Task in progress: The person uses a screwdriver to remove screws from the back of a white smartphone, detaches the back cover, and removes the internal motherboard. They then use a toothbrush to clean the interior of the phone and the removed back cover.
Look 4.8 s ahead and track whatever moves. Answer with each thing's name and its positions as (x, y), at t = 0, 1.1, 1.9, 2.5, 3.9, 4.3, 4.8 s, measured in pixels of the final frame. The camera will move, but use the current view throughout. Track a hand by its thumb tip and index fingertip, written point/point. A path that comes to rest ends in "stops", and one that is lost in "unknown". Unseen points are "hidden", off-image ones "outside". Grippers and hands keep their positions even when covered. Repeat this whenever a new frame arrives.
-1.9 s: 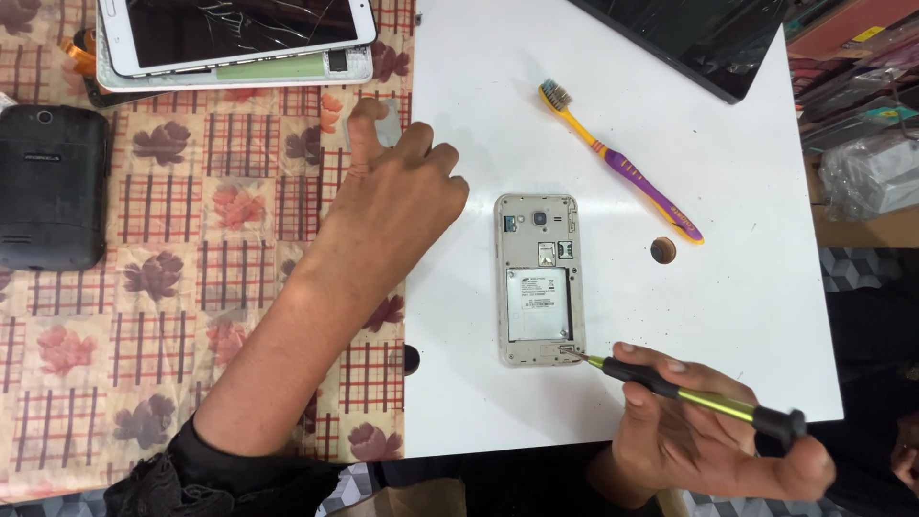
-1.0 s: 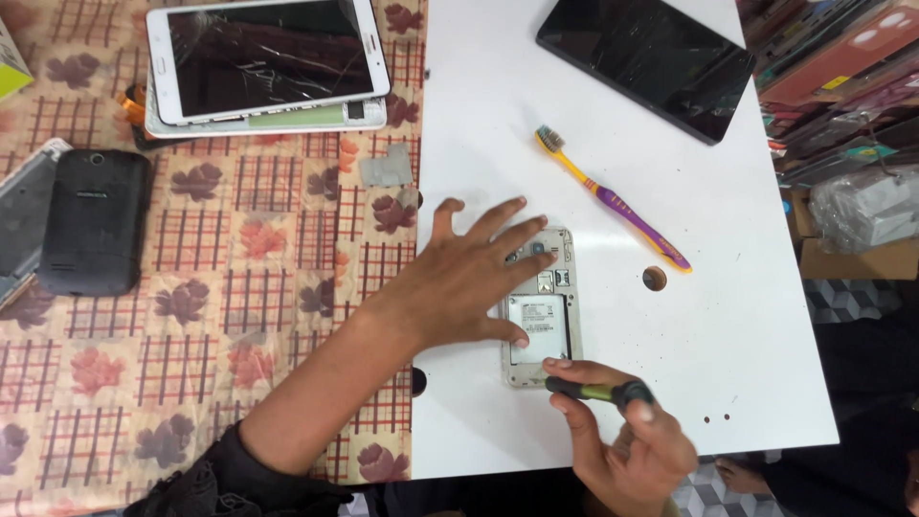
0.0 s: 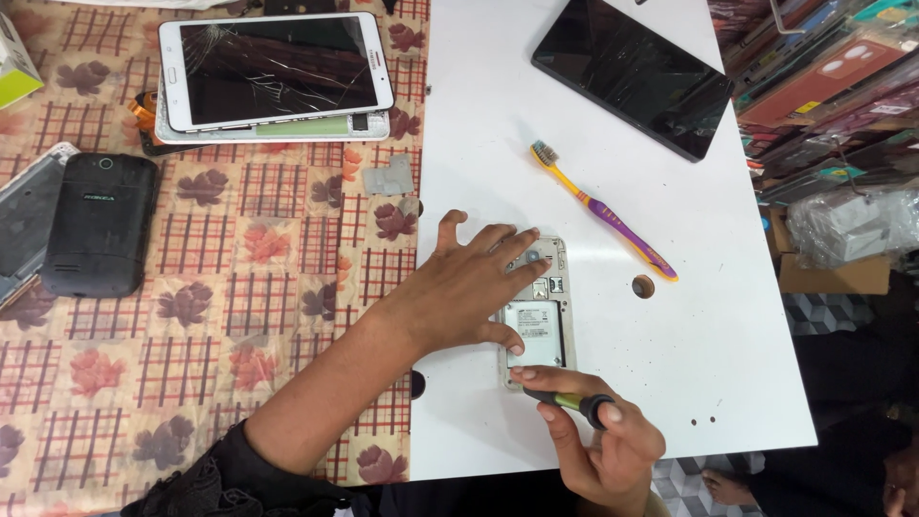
black and green screwdriver: (563, 399) (576, 404) (574, 404) (576, 404) (642, 409) (653, 407) (650, 405)
left hand: (515, 359)/(544, 266) (514, 360)/(548, 267) (515, 361)/(549, 267) (518, 362)/(549, 268) (523, 391)/(530, 379) (423, 235)/(435, 246) (414, 234)/(422, 247)
right hand: (545, 407)/(602, 390) (571, 415)/(631, 402) (549, 408)/(628, 400) (543, 406)/(632, 401) (605, 397)/(752, 440) (620, 394)/(759, 447) (617, 393)/(754, 441)

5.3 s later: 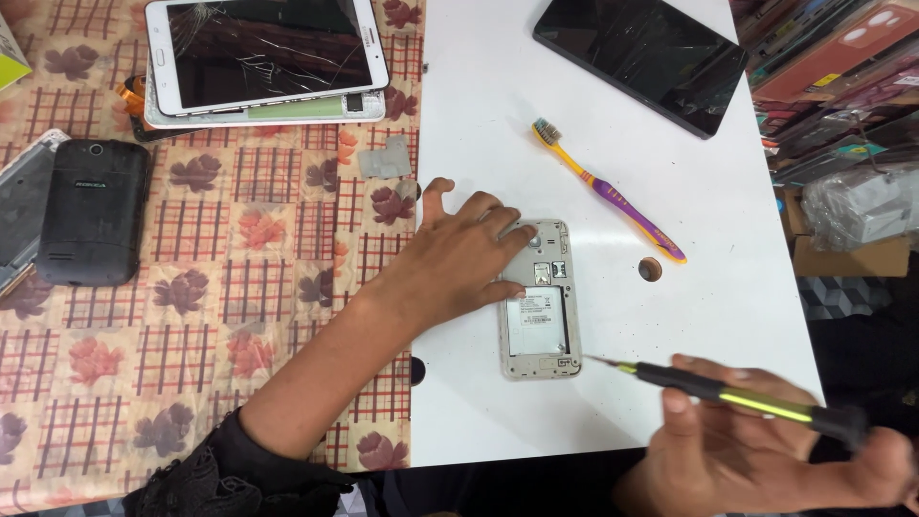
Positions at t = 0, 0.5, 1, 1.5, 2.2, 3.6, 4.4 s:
black and green screwdriver: (718, 392) (620, 276) (622, 283) (621, 288) (626, 286) (624, 290) (633, 294)
right hand: (679, 387)/(844, 433) (607, 310)/(667, 248) (598, 298)/(671, 255) (598, 305)/(667, 262) (602, 302)/(667, 263) (622, 302)/(654, 266) (612, 316)/(672, 273)

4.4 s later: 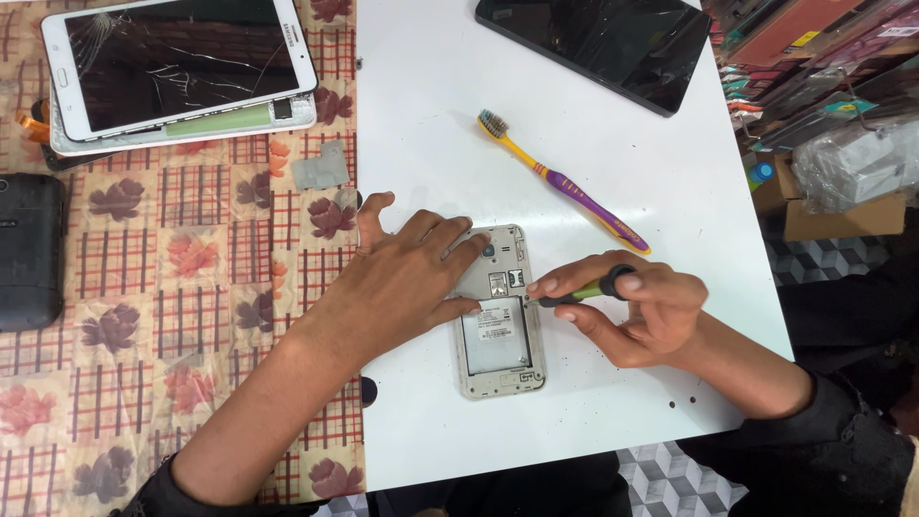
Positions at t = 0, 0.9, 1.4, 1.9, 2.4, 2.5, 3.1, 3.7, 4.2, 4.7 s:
black and green screwdriver: (580, 293) (604, 278) (621, 323) (596, 324) (603, 320) (603, 316) (631, 317) (632, 312) (615, 290) (597, 244)
white phone back cover frame: (498, 312) (498, 312) (498, 312) (498, 312) (501, 285) (508, 279) (505, 279) (506, 285) (462, 201) (407, 137)
phone body with black chassis: (495, 320) (495, 320) (495, 320) (495, 320) (509, 303) (510, 299) (525, 290) (522, 296) (504, 293) (504, 293)
left hand: (475, 312)/(475, 249) (362, 238)/(373, 232) (387, 233)/(373, 228) (439, 274)/(431, 236) (465, 330)/(500, 298) (473, 309)/(499, 294) (490, 320)/(498, 291) (483, 326)/(496, 304) (414, 222)/(455, 219) (413, 203)/(421, 163)
right hand: (565, 314)/(613, 272) (583, 275)/(643, 260) (590, 307)/(624, 307) (517, 399)/(523, 369) (537, 355)/(541, 322) (533, 361)/(538, 312) (571, 339)/(544, 323) (569, 360)/(538, 339) (561, 274)/(555, 240) (581, 241)/(557, 229)

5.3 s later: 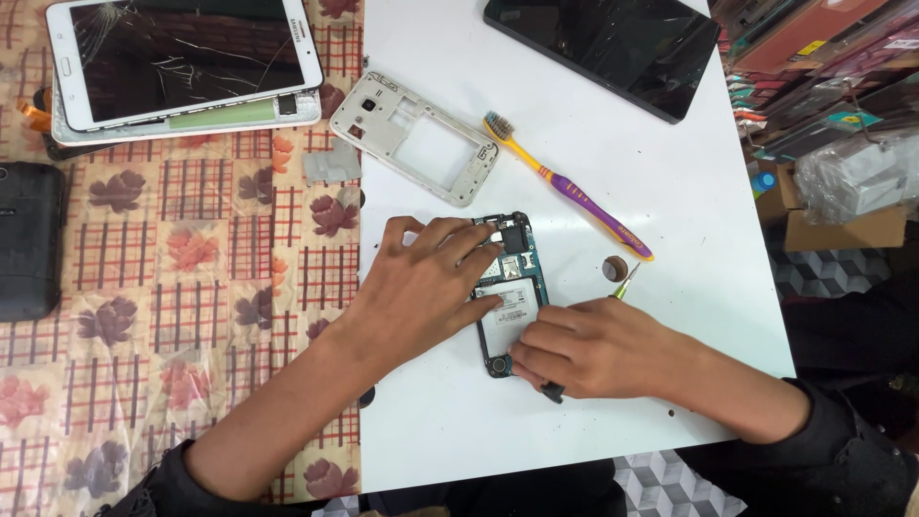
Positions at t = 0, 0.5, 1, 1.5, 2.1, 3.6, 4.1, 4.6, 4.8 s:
black and green screwdriver: (603, 316) (621, 300) (606, 347) (577, 287) (656, 189) (553, 221) (541, 196) (544, 210) (544, 210)
yellow and purple toothbrush: (567, 187) (567, 187) (567, 187) (567, 187) (567, 187) (567, 187) (567, 187) (569, 184) (588, 165)
teal motherboard: (511, 258) (516, 253) (519, 244) (518, 276) (596, 158) (577, 147) stops
teal L-shaped circuit board: (541, 294) (532, 363) (560, 361) (532, 286) (634, 165) (611, 154) stops
left hand: (492, 305)/(488, 250) (478, 276)/(488, 253) (480, 268)/(489, 252) (512, 307)/(510, 296) (516, 296)/(523, 218) (497, 301)/(491, 254) (497, 302)/(491, 254) (499, 303)/(488, 237) (498, 301)/(480, 212)
right hand: (524, 366)/(529, 353) (529, 390)/(539, 352) (558, 379)/(556, 355) (542, 303)/(529, 266) (636, 180)/(620, 146) (555, 263)/(540, 220) (543, 251)/(535, 202) (580, 207)/(576, 172) (612, 186)/(597, 156)

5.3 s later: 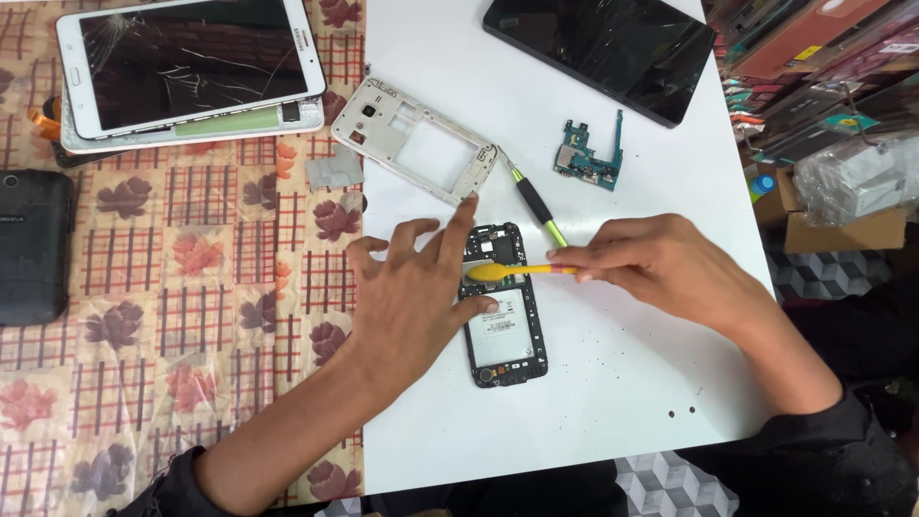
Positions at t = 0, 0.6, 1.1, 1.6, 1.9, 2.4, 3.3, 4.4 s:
yellow and purple toothbrush: (563, 269) (557, 256) (551, 251) (550, 256) (571, 247) (591, 251) (606, 339) (619, 157)
left hand: (494, 313)/(470, 201) (486, 304)/(480, 197) (482, 308)/(471, 193) (481, 306)/(465, 197) (484, 302)/(464, 200) (485, 303)/(464, 205) (481, 297)/(488, 250) (485, 300)/(487, 247)
right hand: (585, 283)/(558, 259) (575, 279)/(543, 257) (580, 267)/(540, 245) (587, 266)/(557, 246) (596, 262)/(570, 242) (620, 263)/(602, 247) (624, 345)/(598, 327) (599, 189)/(607, 165)

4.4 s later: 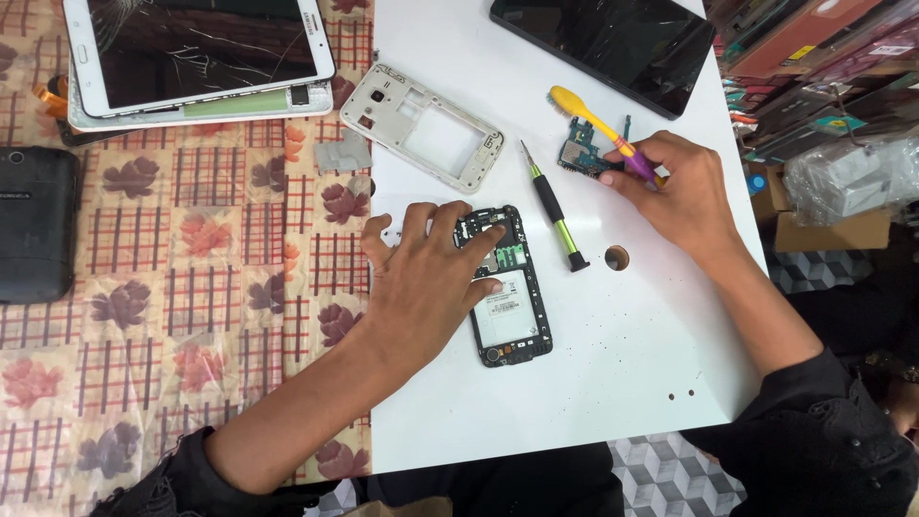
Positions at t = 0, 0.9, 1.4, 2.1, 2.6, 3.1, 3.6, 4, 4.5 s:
yellow and purple toothbrush: (626, 149) (557, 363) (554, 375) (556, 385) (555, 388) (558, 388) (563, 372) (593, 339) (625, 262)
teal L-shaped circuit board: (615, 164) (539, 347) (530, 346) (535, 341) (535, 343) (537, 347) (536, 347) (539, 353) (539, 353)
left hand: (493, 288)/(495, 236) (493, 296)/(497, 240) (495, 294)/(499, 239) (500, 344)/(497, 339) (499, 352)/(495, 347) (503, 362)/(495, 353) (506, 356)/(499, 352) (504, 354)/(495, 352) (498, 355)/(489, 355)
right hand: (604, 182)/(612, 158) (565, 374)/(557, 352) (552, 374)/(533, 363) (558, 373)/(528, 359) (558, 378)/(529, 362) (566, 382)/(532, 367) (571, 394)/(538, 366) (609, 355)/(599, 336) (633, 272)/(626, 277)

